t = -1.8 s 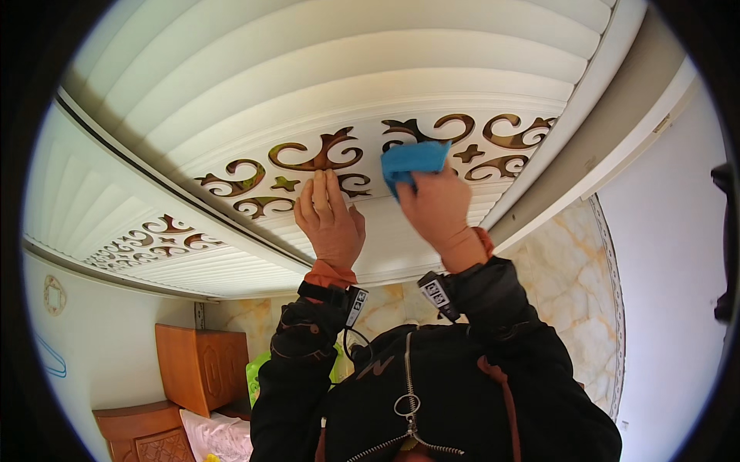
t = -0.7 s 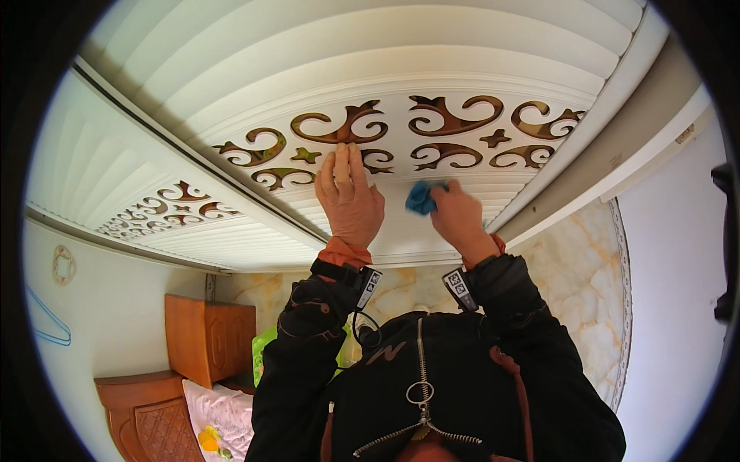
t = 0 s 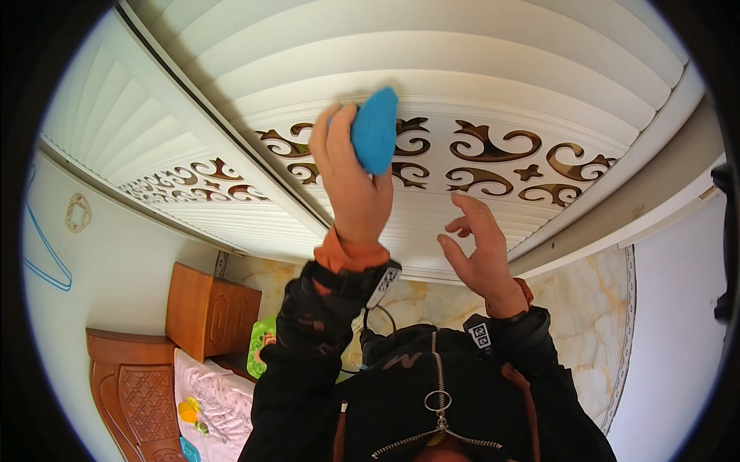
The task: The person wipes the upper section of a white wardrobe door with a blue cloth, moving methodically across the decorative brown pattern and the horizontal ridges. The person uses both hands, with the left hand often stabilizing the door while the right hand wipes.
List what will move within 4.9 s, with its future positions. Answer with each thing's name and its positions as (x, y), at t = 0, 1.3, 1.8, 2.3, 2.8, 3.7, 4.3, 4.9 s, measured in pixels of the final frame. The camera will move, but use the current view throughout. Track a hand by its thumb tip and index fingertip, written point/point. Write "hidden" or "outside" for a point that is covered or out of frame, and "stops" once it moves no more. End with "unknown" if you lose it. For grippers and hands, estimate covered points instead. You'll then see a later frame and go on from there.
blue cloth: (373, 131) (374, 161) (306, 138) (392, 190) (394, 145) (334, 155) (326, 194) (335, 191)
left hand: (379, 156)/(371, 122) (384, 178)/(398, 161) (314, 159)/(295, 136) (393, 212)/(404, 193) (408, 159)/(413, 139) (352, 174)/(341, 151) (333, 210)/(318, 191) (335, 207)/(333, 186)
right hand: (445, 240)/(454, 196) (496, 183)/(491, 165) (492, 183)/(490, 164) (491, 181)/(492, 163) (492, 181)/(490, 165) (492, 179)/(492, 162) stops

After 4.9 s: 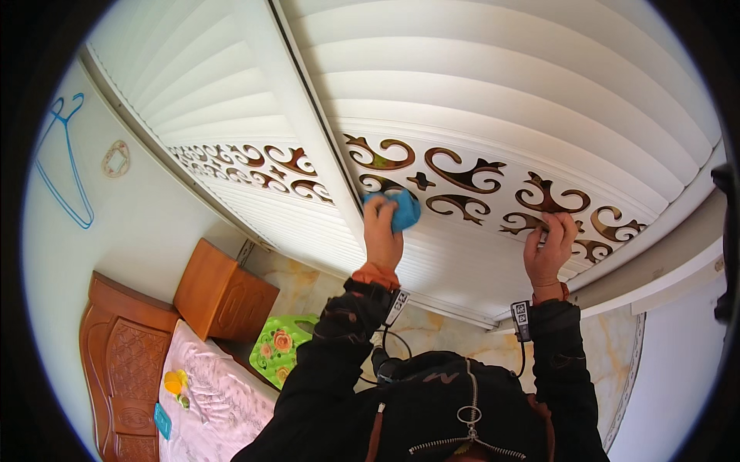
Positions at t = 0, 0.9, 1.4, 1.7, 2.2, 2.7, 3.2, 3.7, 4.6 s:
blue cloth: (397, 209) (421, 214) (393, 194) (398, 242) (383, 202) (413, 188) (412, 240) (437, 206) (449, 216)
left hand: (392, 224)/(396, 204) (428, 230)/(422, 208) (405, 208)/(387, 185) (398, 251)/(395, 234) (384, 216)/(375, 194) (418, 199)/(411, 178) (407, 248)/(407, 230) (437, 218)/(428, 199) (455, 227)/(455, 205)

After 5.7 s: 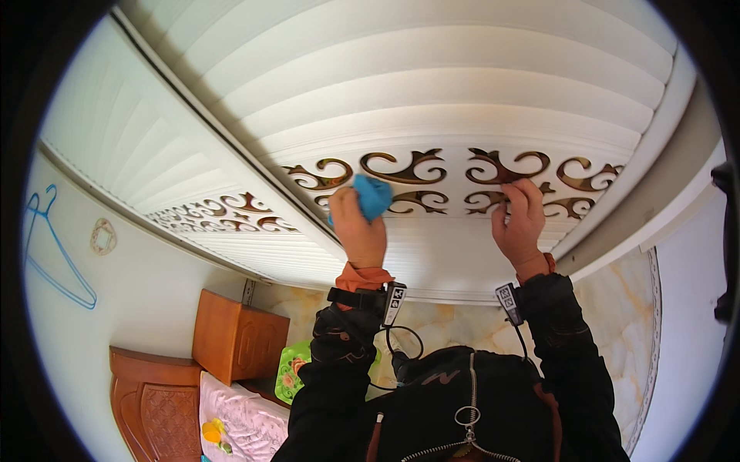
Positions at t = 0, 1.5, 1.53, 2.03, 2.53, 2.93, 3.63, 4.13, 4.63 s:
blue cloth: (369, 196) (439, 265) (438, 267) (449, 265) (438, 215) (428, 188) (396, 176) (345, 192) (367, 190)
left hand: (371, 206)/(359, 186) (437, 265)/(453, 261) (434, 267)/(449, 262) (316, 218)/(270, 210) (318, 199)/(263, 191) (322, 201)/(266, 194) stops
right hand: (506, 203)/(504, 185) (442, 277)/(441, 244) (442, 276)/(440, 246) (456, 264)/(456, 242) (442, 218)/(458, 202) (432, 183)/(436, 170) (403, 183)/(403, 162) (349, 206)/(345, 180) (382, 197)/(369, 175)

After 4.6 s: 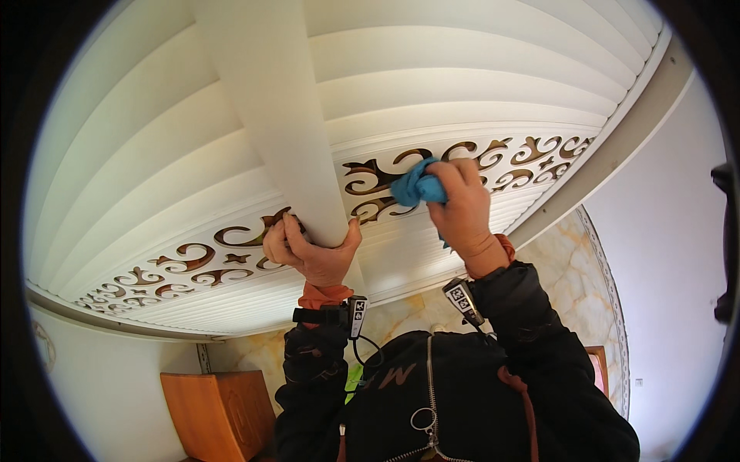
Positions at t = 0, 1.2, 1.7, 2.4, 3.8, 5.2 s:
blue cloth: (419, 186) (471, 185) (466, 184) (471, 196) (431, 186) (452, 191)
left hand: (350, 217)/(291, 214) (329, 222)/(273, 217) (327, 220)/(272, 215) (328, 222)/(272, 216) (339, 221)/(279, 216) (332, 223)/(273, 218)
right hand: (432, 191)/(426, 168) (477, 189)/(480, 170) (473, 186)/(478, 169) (482, 193)/(488, 171) (437, 194)/(443, 177) (464, 195)/(472, 166)

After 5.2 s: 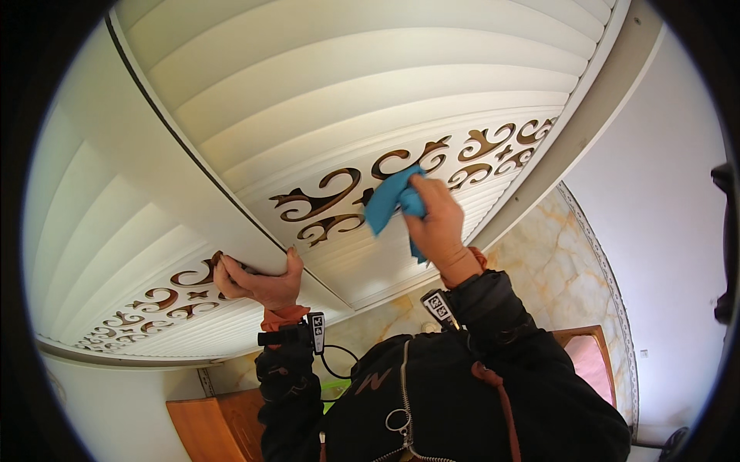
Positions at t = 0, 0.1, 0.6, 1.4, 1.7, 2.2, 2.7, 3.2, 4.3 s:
blue cloth: (397, 200) (424, 186) (425, 209) (454, 168) (456, 187) (447, 183) (492, 164) (504, 146) (469, 163)
left hand: (283, 247)/(222, 254) (283, 248)/(222, 255) (273, 249)/(215, 253) (386, 159)/(384, 127) (392, 158)/(387, 128) (390, 161)/(381, 132) (392, 162)/(383, 133) (395, 161)/(385, 135) (397, 163)/(389, 134)
right hand: (411, 202)/(415, 170) (430, 186)/(434, 154) (437, 211)/(443, 187) (452, 183)/(457, 152) (456, 194)/(458, 163) (446, 190)/(450, 160) (491, 161)/(499, 142) (505, 139)/(511, 124) (467, 164)/(475, 137)

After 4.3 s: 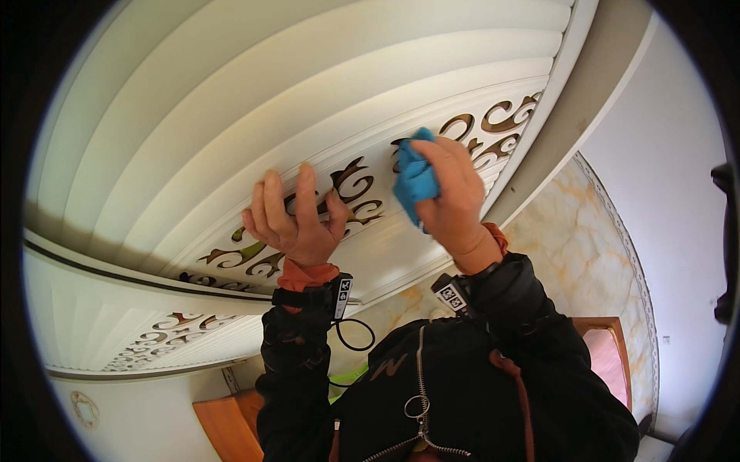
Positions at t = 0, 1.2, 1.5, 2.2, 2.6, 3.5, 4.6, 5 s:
blue cloth: (415, 176) (393, 200) (389, 197) (424, 181) (472, 158) (406, 175) (430, 181) (471, 143)
right hand: (417, 174)/(416, 142) (394, 198)/(398, 167) (395, 195)/(394, 165) (431, 181)/(433, 153) (474, 145)/(479, 128) (415, 163)/(417, 139) (438, 181)/(435, 156) (471, 136)/(479, 118)

